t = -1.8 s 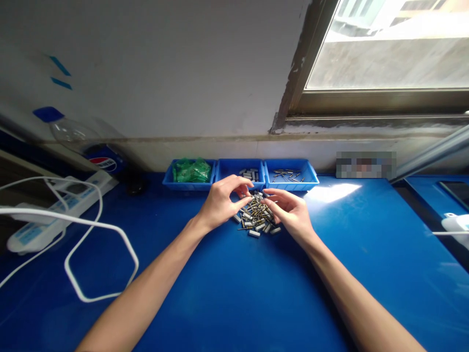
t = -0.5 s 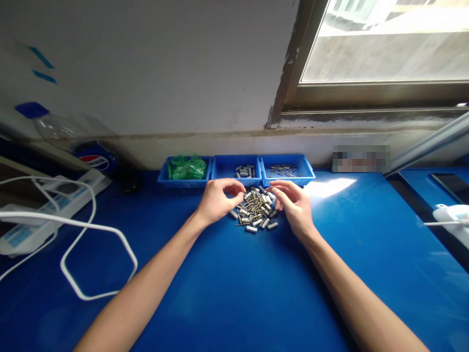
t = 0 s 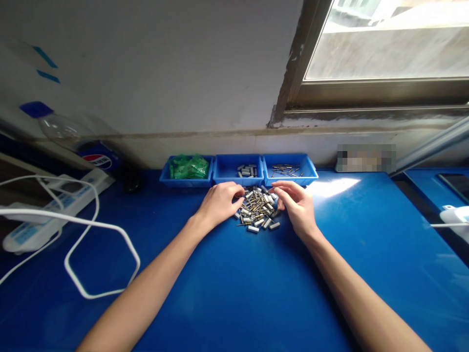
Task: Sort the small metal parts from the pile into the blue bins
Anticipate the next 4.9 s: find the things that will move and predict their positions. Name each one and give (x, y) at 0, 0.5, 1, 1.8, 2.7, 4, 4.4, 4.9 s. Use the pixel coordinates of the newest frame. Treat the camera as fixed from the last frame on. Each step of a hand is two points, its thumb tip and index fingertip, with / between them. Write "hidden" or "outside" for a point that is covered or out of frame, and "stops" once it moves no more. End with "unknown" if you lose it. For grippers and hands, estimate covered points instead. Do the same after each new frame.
small metal pin: hidden (244, 193) (258, 193) hidden hidden hidden hidden hidden
small metal pin: hidden hidden hidden hidden hidden hidden (248, 188) (257, 192)
left hand: (241, 199)/(244, 198) (241, 196)/(247, 195) (253, 197)/(257, 189) (236, 197)/(244, 198) (257, 197)/(256, 192) (242, 203)/(249, 203) (251, 192)/(248, 189) (260, 199)/(253, 191)
right hand: (274, 188)/(272, 187) (273, 189)/(272, 187) (262, 199)/(260, 195) (278, 187)/(277, 179) (265, 196)/(264, 193) (279, 185)/(276, 181) (274, 189)/(271, 185) (262, 198)/(260, 194)

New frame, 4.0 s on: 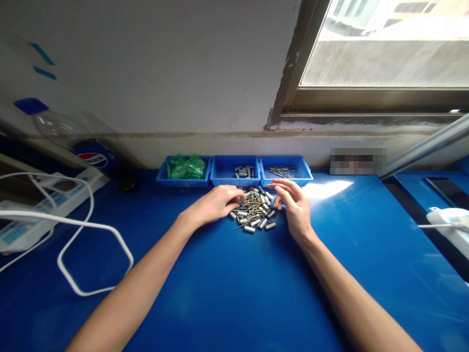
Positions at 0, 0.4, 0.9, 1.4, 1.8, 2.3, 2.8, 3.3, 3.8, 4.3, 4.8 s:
small metal pin: hidden (245, 188) (254, 193) (272, 182) hidden hidden hidden hidden hidden hidden hidden
small metal pin: hidden hidden hidden hidden hidden (246, 195) (253, 196) (273, 181) hidden hidden hidden
small metal pin: hidden hidden hidden hidden hidden hidden hidden hidden hidden (247, 195) (257, 192)
left hand: (239, 204)/(246, 204) (248, 192)/(245, 190) (257, 199)/(250, 191) (246, 205)/(248, 200) (241, 208)/(247, 206) (248, 198)/(248, 196) (253, 201)/(248, 193) (241, 209)/(245, 198) (238, 203)/(246, 201) (251, 201)/(251, 191) (257, 198)/(254, 190)
right hand: (276, 186)/(273, 182) (270, 190)/(267, 186) (259, 199)/(257, 195) (273, 188)/(273, 180) (278, 187)/(279, 174) (274, 189)/(273, 181) (258, 203)/(257, 191) (273, 188)/(274, 179) (273, 188)/(274, 178) (268, 192)/(268, 185) (264, 198)/(261, 192)

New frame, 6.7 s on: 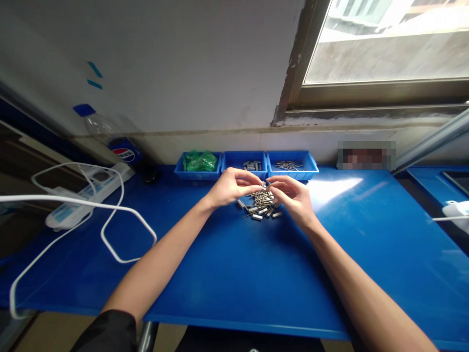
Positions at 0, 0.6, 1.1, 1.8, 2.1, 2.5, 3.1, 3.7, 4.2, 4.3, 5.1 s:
silver metal cylinder: (264, 185) (246, 163) hidden hidden hidden hidden hidden hidden hidden hidden hidden
silver metal cylinder: hidden (240, 204) (239, 204) (238, 205) (250, 192) (260, 188) (245, 165) hidden hidden hidden hidden
small metal pin: hidden hidden hidden hidden hidden hidden hidden hidden (247, 189) (250, 185) (280, 169)
left hand: (265, 191)/(263, 186) (251, 169)/(250, 161) (238, 206)/(245, 207) (233, 206)/(240, 206) (246, 195)/(253, 192) (261, 189)/(260, 186) (247, 170)/(249, 165) (243, 204)/(246, 207) (246, 193)/(245, 195) (252, 189)/(249, 188) (249, 197)/(253, 194)
right hand: (269, 189)/(267, 183) (273, 186)/(271, 181) (274, 186)/(271, 182) (273, 186)/(269, 183) (269, 188)/(267, 184) (264, 192)/(262, 187) (273, 185)/(269, 182) (277, 183)/(273, 183) (278, 182)/(274, 182) (277, 183)/(273, 182) (281, 178)/(282, 167)

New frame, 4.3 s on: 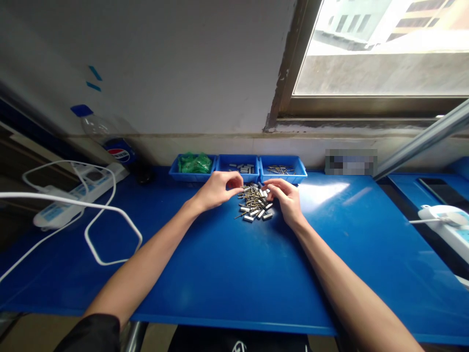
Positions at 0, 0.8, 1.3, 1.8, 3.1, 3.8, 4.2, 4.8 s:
small metal pin: (243, 187) (271, 172) hidden hidden hidden hidden hidden hidden
left hand: (244, 191)/(241, 189) (242, 199)/(245, 196) (239, 193)/(247, 192) (248, 189)/(252, 185) (249, 191)/(250, 182) (247, 200)/(248, 199) (245, 190)/(248, 191) (253, 187)/(249, 181)
right hand: (267, 185)/(265, 184) (271, 181)/(273, 171) (269, 183)/(268, 176) (255, 194)/(253, 188) (258, 192)/(257, 185) (270, 182)/(274, 167) (267, 184)/(268, 173) (260, 190)/(258, 185)

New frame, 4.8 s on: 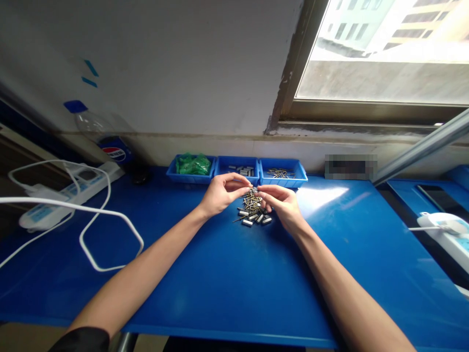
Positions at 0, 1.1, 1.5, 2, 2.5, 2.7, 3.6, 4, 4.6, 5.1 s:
left hand: (253, 191)/(249, 185) (236, 195)/(244, 197) (245, 192)/(250, 187) (248, 193)/(253, 189) (241, 218)/(240, 213) (234, 215)/(239, 215) (245, 193)/(248, 186) (248, 195)/(251, 191) (242, 213)/(244, 213) (241, 210)/(242, 212)
right hand: (260, 194)/(257, 189) (274, 186)/(271, 183) (267, 189)/(265, 186) (260, 194)/(258, 189) (272, 184)/(274, 173) (270, 186)/(271, 177) (263, 192)/(263, 185) (258, 196)/(256, 193) (274, 183)/(272, 176) (271, 185)/(268, 182)

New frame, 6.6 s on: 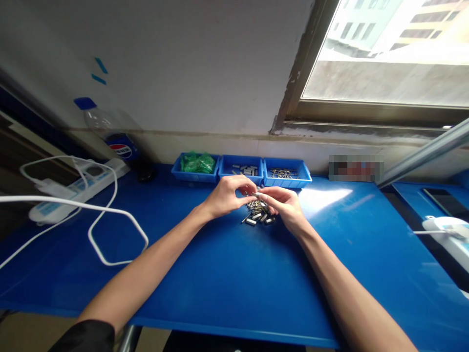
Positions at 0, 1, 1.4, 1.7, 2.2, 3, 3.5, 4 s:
silver metal cylinder: (251, 221) (250, 221) (254, 209) (256, 190) (259, 190) hidden hidden hidden
small metal pin: hidden hidden hidden hidden hidden hidden (245, 197) (260, 190)
left hand: (259, 198)/(257, 194) (255, 227)/(255, 225) (252, 213)/(253, 213) (257, 195)/(256, 192) (259, 192)/(258, 188) (240, 206)/(243, 202) (242, 198)/(252, 197) (263, 190)/(254, 191)
right hand: (260, 197)/(258, 193) (272, 188)/(271, 187) (272, 187)/(271, 187) (269, 189)/(268, 187) (263, 195)/(260, 192) (268, 190)/(266, 189) (268, 190)/(266, 189) (263, 198)/(261, 190)

